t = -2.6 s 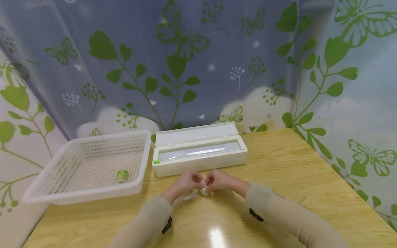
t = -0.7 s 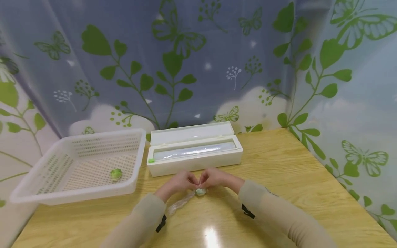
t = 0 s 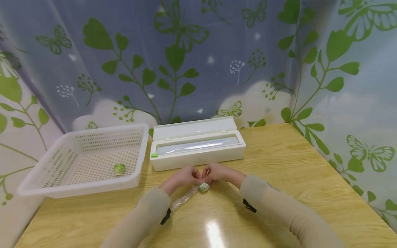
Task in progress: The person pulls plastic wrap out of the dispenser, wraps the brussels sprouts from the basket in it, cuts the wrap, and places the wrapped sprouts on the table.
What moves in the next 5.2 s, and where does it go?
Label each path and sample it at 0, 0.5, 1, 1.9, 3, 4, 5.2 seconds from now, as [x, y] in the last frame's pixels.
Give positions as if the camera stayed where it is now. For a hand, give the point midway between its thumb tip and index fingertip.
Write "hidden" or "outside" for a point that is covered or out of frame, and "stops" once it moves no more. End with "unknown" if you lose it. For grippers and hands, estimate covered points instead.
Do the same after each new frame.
brussels sprout in plastic wrap: [203, 187] [204, 187] [204, 187] [205, 177] stops
left hand: [202, 179] [202, 179] [201, 179] [203, 168] [203, 170] [203, 177] [203, 173]
right hand: [203, 178] [204, 177] [204, 177] [206, 170] [206, 169] [205, 175] [206, 170]

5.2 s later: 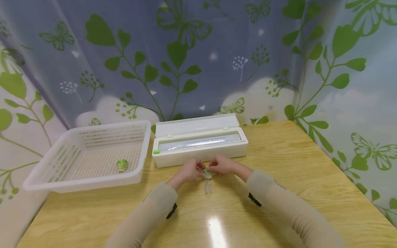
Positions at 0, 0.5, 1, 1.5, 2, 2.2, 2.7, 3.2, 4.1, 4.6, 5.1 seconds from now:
brussels sprout in plastic wrap: [207, 174] [206, 178] [208, 182] [210, 183] [206, 175] [207, 177] [209, 180] stops
left hand: [205, 170] [203, 174] [206, 176] [208, 180] [204, 172] [205, 173] [207, 178] [209, 180] [210, 181] [210, 180] [209, 177]
right hand: [208, 168] [208, 174] [209, 178] [210, 180] [206, 173] [207, 174] [209, 174] [211, 179] [210, 183] [210, 182] [210, 179]

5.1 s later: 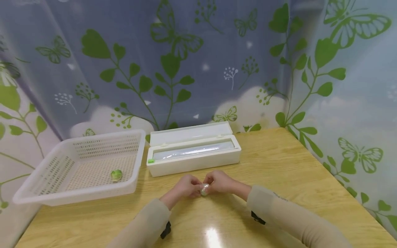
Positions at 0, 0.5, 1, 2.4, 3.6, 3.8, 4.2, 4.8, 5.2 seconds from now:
brussels sprout in plastic wrap: [204, 189] [202, 187] [199, 186] [198, 175] [222, 163] [232, 160] [250, 157] [249, 158] [251, 160]
left hand: [204, 184] [199, 181] [199, 181] [196, 172] [184, 172] [176, 174] [171, 176] [174, 176] [175, 174]
right hand: [205, 185] [200, 182] [199, 182] [197, 173] [219, 163] [229, 161] [246, 157] stops

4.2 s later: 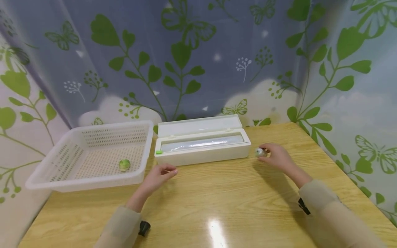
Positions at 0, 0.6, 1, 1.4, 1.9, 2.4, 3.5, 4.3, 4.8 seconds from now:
left hand: [179, 168] [181, 169] [183, 167] [181, 155] [182, 148] [180, 153] [174, 141] [174, 146] [175, 143]
right hand: [255, 152] [256, 151] [257, 152] [250, 144] [230, 142] [231, 145] [234, 136] stops

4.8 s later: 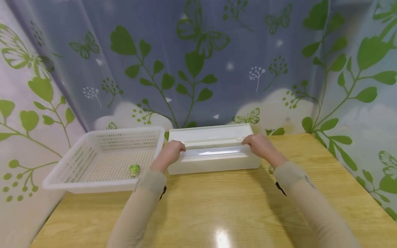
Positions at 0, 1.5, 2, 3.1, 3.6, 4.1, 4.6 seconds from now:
clear plastic wrap sheet: [214, 150] [213, 140] [213, 135] [215, 135] [216, 154] [217, 176] [217, 185]
left hand: [185, 149] [175, 133] [172, 123] [170, 123] [174, 168] [183, 201] [176, 210]
right hand: [243, 142] [252, 127] [254, 117] [261, 113] [267, 146] [269, 174] [266, 203]

